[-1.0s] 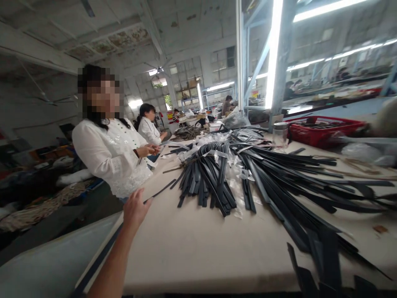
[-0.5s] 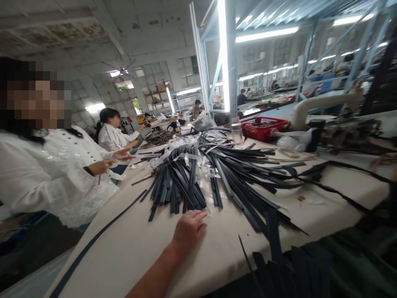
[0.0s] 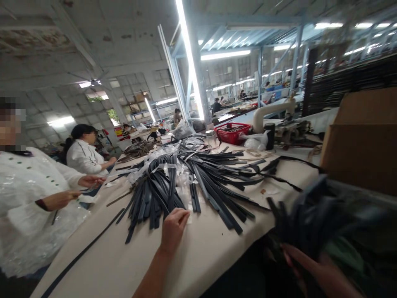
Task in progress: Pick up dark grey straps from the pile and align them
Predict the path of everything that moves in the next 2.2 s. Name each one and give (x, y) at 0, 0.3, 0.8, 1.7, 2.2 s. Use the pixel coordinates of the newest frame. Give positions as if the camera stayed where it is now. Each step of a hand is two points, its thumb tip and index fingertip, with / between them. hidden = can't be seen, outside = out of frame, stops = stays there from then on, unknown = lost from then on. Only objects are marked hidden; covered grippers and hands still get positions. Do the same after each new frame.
bunch of dark grey straps: (305, 233) (295, 247) (208, 258) (216, 250) (200, 273)
translucent white tie strip: (188, 212) (179, 242) (191, 296) (212, 292) (214, 297)
left hand: (187, 215)/(189, 216) (176, 263)/(180, 258) outside outside outside
right hand: (278, 246)/(292, 264) (275, 268)/(268, 285) (199, 295)/outside (213, 273)/(217, 276) (221, 296)/(223, 297)

